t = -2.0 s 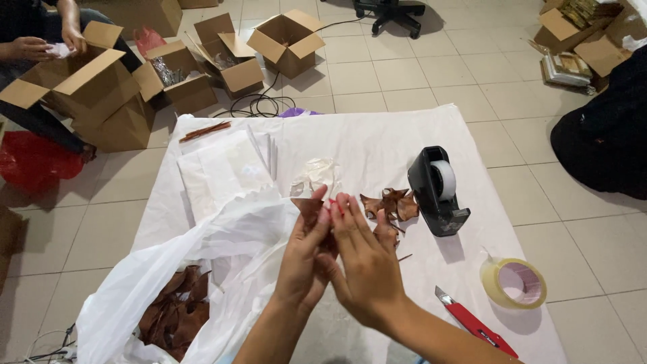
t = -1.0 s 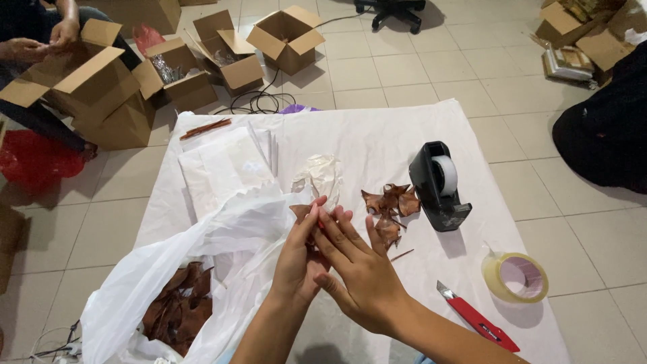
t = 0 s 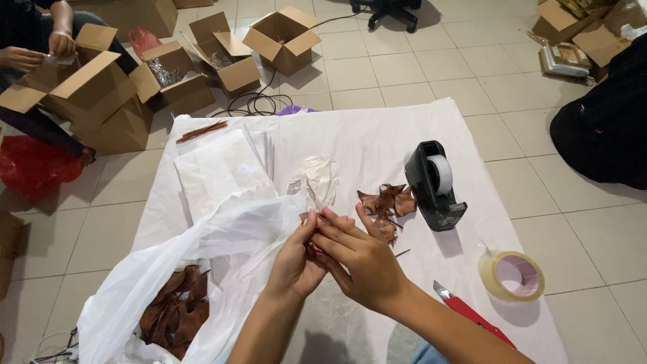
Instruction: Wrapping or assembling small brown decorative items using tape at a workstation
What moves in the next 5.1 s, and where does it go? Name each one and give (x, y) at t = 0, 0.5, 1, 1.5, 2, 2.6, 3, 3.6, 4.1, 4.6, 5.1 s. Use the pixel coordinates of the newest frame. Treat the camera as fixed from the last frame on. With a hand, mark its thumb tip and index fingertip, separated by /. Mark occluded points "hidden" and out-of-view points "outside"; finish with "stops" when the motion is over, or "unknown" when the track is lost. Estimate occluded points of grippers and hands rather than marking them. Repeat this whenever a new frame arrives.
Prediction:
brown pointed leaf-shaped ornament: (311, 231) (311, 225) (307, 231) (320, 235) (320, 232) (369, 205) (373, 202) stops
small red and yellow cloth: (314, 251) (310, 244) (328, 225) (346, 224) (366, 227) (393, 211) (390, 247) (387, 287) (379, 273) (367, 249) (367, 216)
thin brown stick: hidden hidden hidden (375, 276) (375, 276) (375, 276) (375, 276) hidden hidden (347, 242) (339, 229)
left hand: (313, 213)/(337, 215) (298, 205)/(324, 207) (295, 207)/(318, 197) (319, 218)/(339, 207) (303, 205)/(328, 204) (298, 212)/(319, 204) (306, 212)/(325, 204) (309, 216)/(329, 204) (311, 223)/(326, 214) (348, 250)/(355, 246) (333, 246)/(328, 262)
right hand: (322, 250)/(309, 234) (326, 252)/(315, 251) (329, 241)/(330, 224) (343, 235)/(351, 216) (364, 206)/(351, 196) (374, 206)/(377, 213) (393, 212)/(392, 208) (372, 282)/(376, 277) (367, 280)/(363, 282) (349, 234)/(353, 229) (367, 207)/(373, 203)

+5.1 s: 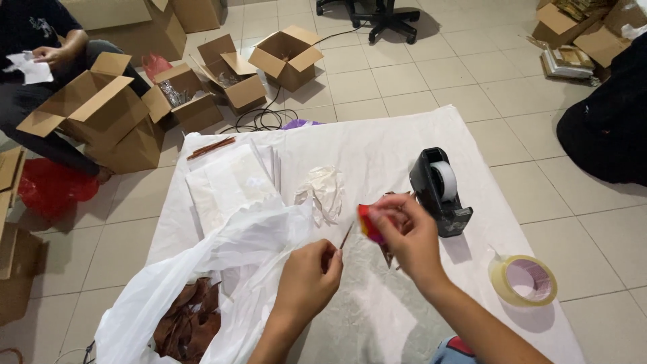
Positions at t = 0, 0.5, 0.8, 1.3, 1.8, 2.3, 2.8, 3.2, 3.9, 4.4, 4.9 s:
small red and yellow cloth: (371, 223) (336, 243) (343, 242) (342, 264) (353, 250) hidden hidden hidden (345, 244) (356, 254) (390, 220)
thin brown stick: (345, 238) hidden hidden hidden (335, 241) (341, 248) (341, 240) (340, 241) (344, 254) (348, 251) (352, 248)
left hand: (338, 253)/(334, 270) (332, 246)/(339, 255) (337, 242)/(340, 255) (344, 243)/(339, 266) (323, 236)/(322, 256) (340, 246)/(339, 265) (331, 236)/(332, 254) (331, 230)/(343, 234) (345, 261)/(345, 277) (349, 260)/(362, 271) (344, 258)/(348, 275)
right hand: (370, 215)/(376, 210) (346, 240)/(334, 235) (352, 235)/(350, 239) (343, 248)/(352, 255) (354, 239)/(355, 243) (344, 245)/(350, 248) (351, 242)/(356, 244) (345, 250)/(353, 260) (345, 249)/(323, 226) (358, 247)/(348, 250) (374, 218)/(370, 215)

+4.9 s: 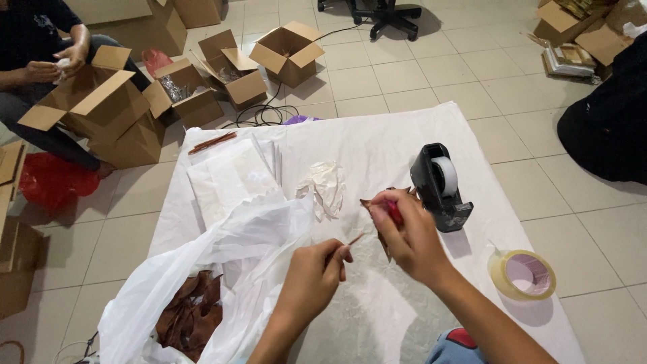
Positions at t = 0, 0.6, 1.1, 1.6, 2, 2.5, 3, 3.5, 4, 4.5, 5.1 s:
small red and yellow cloth: (392, 212) hidden hidden hidden hidden hidden (354, 235) (353, 244) (353, 254) hidden hidden
thin brown stick: (354, 241) (347, 245) (342, 248) (344, 250) (344, 247) (340, 233) (339, 236) (337, 239) (336, 243) (376, 254) (421, 266)
left hand: (345, 250)/(349, 267) (333, 252)/(347, 258) (341, 253)/(340, 263) (342, 250)/(337, 264) (341, 248)/(337, 260) (322, 239)/(323, 247) (351, 244)/(359, 255) (348, 241)/(350, 244) (334, 233)/(334, 233) (280, 221)/(285, 248) (244, 218)/(264, 260)
right hand: (376, 210)/(372, 208) (337, 255)/(325, 221) (345, 251)/(358, 259) (350, 245)/(364, 256) (355, 242)/(363, 252) (392, 230)/(380, 231) (354, 224)/(358, 254) (343, 249)/(353, 263) (335, 254)/(351, 264) (416, 238)/(428, 249) (412, 240)/(421, 244)

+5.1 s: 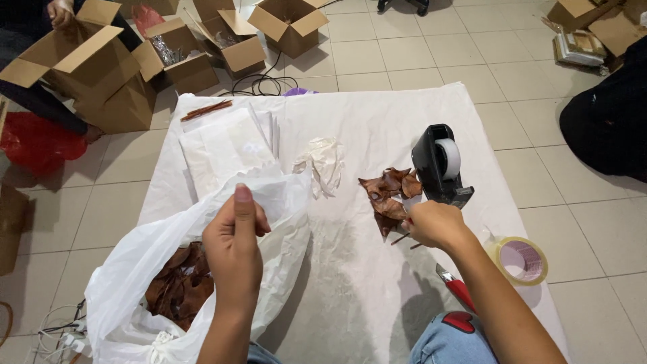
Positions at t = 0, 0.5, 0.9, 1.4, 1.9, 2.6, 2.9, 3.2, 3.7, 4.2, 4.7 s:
small red and yellow cloth: hidden hidden hidden (410, 252) (413, 252) (358, 269) (356, 280) hidden hidden hidden hidden
brown pointed leaf-shaped ornament: hidden hidden hidden hidden (187, 272) (289, 293) (348, 306) (353, 295) (360, 299) (361, 310) (348, 296)
thin brown stick: hidden hidden hidden hidden hidden (265, 301) (323, 296) (329, 285) (333, 288) (319, 308) (313, 272)
left hand: (241, 189)/(261, 234) (62, 276)/(109, 283) (128, 333)/(126, 330) (188, 302)/(183, 292) (184, 282)/(183, 277) (259, 304)/(261, 307) (319, 291)/(319, 297) (321, 281)/(322, 290) (324, 285)/(326, 291) (328, 307)/(338, 309) (320, 272)/(331, 277)
right hand: (410, 222)/(419, 226) (395, 241)/(413, 253) (386, 253)/(403, 257) (395, 259)/(397, 253) (396, 260)/(398, 254) (339, 295)/(330, 267) (333, 295)/(346, 297) (338, 281)/(359, 284) (344, 283)/(370, 280) (345, 300)/(364, 303) (336, 275)/(357, 280)

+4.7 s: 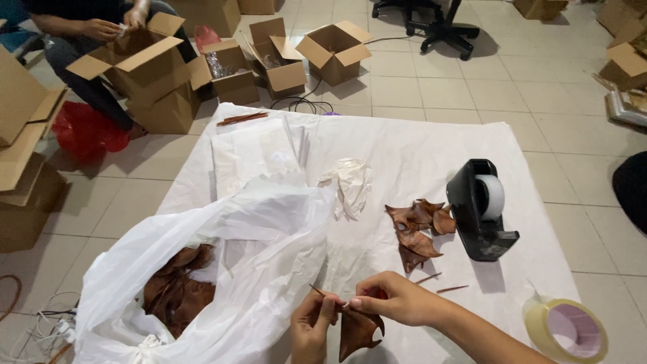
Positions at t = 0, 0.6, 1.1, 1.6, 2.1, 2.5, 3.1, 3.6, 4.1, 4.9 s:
small red and yellow cloth: hidden (386, 288) (387, 279) (393, 274) (392, 285) (391, 293) (389, 305) (390, 298) (386, 300) hidden
brown pointed leaf-shaped ornament: (359, 330) (367, 328) (366, 302) (371, 300) (356, 299) (351, 309) (352, 298) (354, 287) (355, 287) (314, 276)
thin brown stick: (323, 294) (333, 292) (342, 283) (349, 278) (343, 270) (350, 278) (359, 291) (368, 302) (372, 298) (379, 291)
left hand: (331, 295)/(342, 304) (342, 295)/(342, 292) (335, 284)/(334, 285) (340, 275)/(341, 278) (358, 302)/(361, 298) (352, 325)/(360, 311) (354, 301)/(345, 299) (352, 288)/(347, 286) (350, 293)/(346, 292) (316, 264)/(312, 268)
right hand: (348, 302)/(372, 312) (356, 298)/(378, 314) (357, 292)/(382, 294) (364, 285)/(388, 292) (379, 260)/(404, 281) (360, 295)/(368, 296) (364, 306)/(387, 322) (388, 301)/(380, 314) (381, 301)/(377, 312) (383, 287)/(385, 281)

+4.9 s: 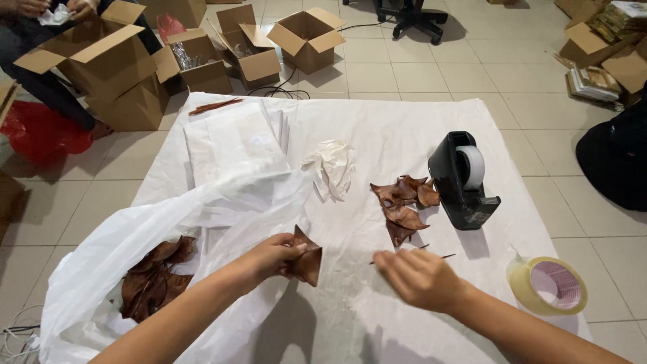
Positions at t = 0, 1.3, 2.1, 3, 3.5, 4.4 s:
small red and yellow cloth: hidden (407, 266) (371, 307) (392, 141) (382, 139) (357, 145)
brown pointed leaf-shaped ornament: (304, 260) (339, 283) (345, 283) (381, 172) (360, 157) (346, 175)
thin brown stick: (374, 263) hidden (427, 276) (427, 276) (427, 276) hidden
left hand: (305, 247)/(302, 251) (350, 294)/(340, 273) (352, 299)/(340, 273) (392, 182)/(383, 168) (359, 159)/(359, 152) (344, 168)/(354, 168)
right hand: (376, 262)/(377, 256) (394, 280)/(386, 253) (369, 311)/(369, 292) (395, 127)/(387, 119) (398, 137)/(380, 131) (364, 159)/(356, 138)

